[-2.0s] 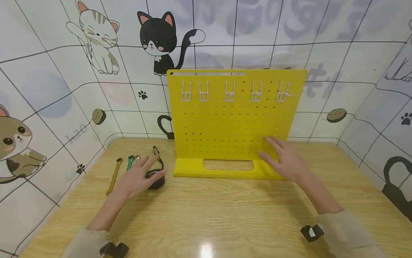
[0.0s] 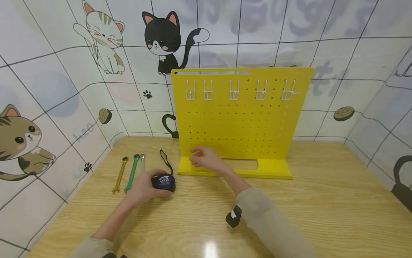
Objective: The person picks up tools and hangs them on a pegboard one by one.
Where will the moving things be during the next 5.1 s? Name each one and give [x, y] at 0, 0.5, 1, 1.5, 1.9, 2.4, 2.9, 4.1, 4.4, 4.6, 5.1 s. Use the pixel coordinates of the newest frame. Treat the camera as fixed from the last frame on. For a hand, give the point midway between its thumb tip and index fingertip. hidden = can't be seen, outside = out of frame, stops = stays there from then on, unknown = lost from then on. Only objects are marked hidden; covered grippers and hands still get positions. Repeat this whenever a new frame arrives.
black tape measure with strap: [164, 183] [168, 183] [173, 183] [174, 185] [173, 184] [175, 178] [176, 169] [191, 154] [191, 152] stops
left hand: [172, 184] [175, 183] [181, 183] [182, 185] [181, 184] [182, 178] [182, 169] [197, 153] [197, 151] stops
right hand: [192, 156] [180, 162] [176, 165] [173, 163] [173, 153] [175, 141] [178, 130] [195, 113] stops

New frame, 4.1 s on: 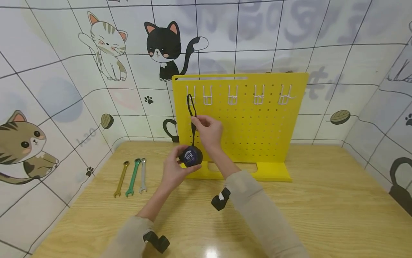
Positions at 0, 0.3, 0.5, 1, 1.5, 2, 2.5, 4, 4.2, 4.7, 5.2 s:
left hand: [197, 156] [198, 154] [198, 154] [196, 153] [196, 152] [194, 151] [193, 148] [175, 161] [169, 164] [156, 171] [148, 179]
right hand: [195, 117] [195, 116] [196, 117] [194, 119] [193, 122] [195, 123] [198, 125] [201, 143] [199, 147] [194, 149] [191, 153]

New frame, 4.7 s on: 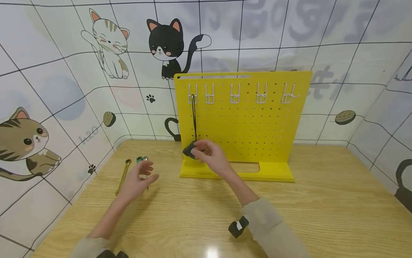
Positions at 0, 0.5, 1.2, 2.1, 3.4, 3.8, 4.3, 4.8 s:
silver wrench: [145, 166] [145, 166] [145, 172] [164, 175] [170, 167] [172, 163] [177, 153] [189, 145]
left hand: [158, 169] [149, 177] [144, 188] [154, 187] [173, 191] [176, 185] [182, 178] [194, 171]
right hand: [196, 149] [193, 153] [184, 157] [172, 172] [169, 168] [171, 163] [175, 154] [187, 147]

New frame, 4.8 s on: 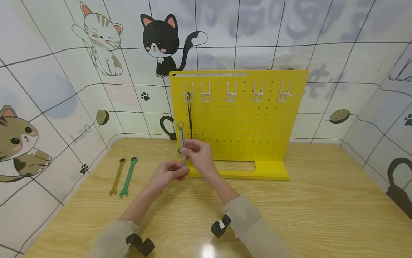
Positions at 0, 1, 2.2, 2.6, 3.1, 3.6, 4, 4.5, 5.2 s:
silver wrench: [183, 147] [202, 126] [204, 119] [205, 117] stops
left hand: [189, 170] [207, 151] [210, 141] [210, 139] [210, 137] [208, 137] [206, 138] [205, 140] [201, 149]
right hand: [183, 147] [203, 126] [205, 117] [206, 116] [206, 116] [208, 117] [209, 118] [213, 121] [219, 132]

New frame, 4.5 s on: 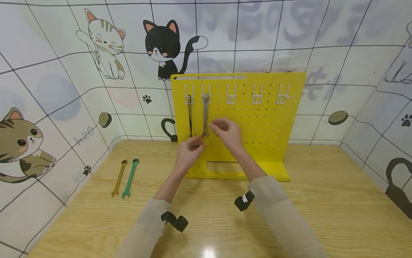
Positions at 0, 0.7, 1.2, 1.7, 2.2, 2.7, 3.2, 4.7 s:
green wrench: [131, 178] [131, 178] [131, 178] [131, 178] [131, 178] [131, 178] [131, 178] [141, 175]
left hand: [206, 141] [201, 150] [190, 158] [173, 164] [156, 169] [142, 176] [131, 185] [137, 191]
right hand: [214, 123] [219, 133] [215, 143] [209, 149] [198, 155] [189, 162] [181, 165] [164, 172]

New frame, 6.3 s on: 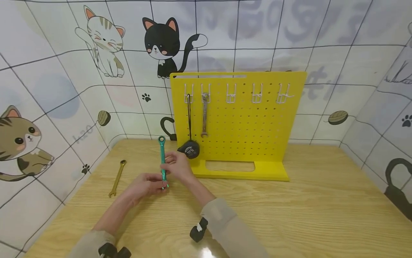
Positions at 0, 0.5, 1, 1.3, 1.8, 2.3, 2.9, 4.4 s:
green wrench: [164, 163] [171, 153] [190, 146] [202, 143] [214, 134] [226, 125] [232, 121] [229, 118]
left hand: [170, 182] [178, 175] [194, 167] [204, 164] [217, 157] [227, 150] [233, 145] [230, 139]
right hand: [164, 161] [172, 152] [191, 145] [202, 141] [216, 133] [227, 125] [232, 120] [230, 121]

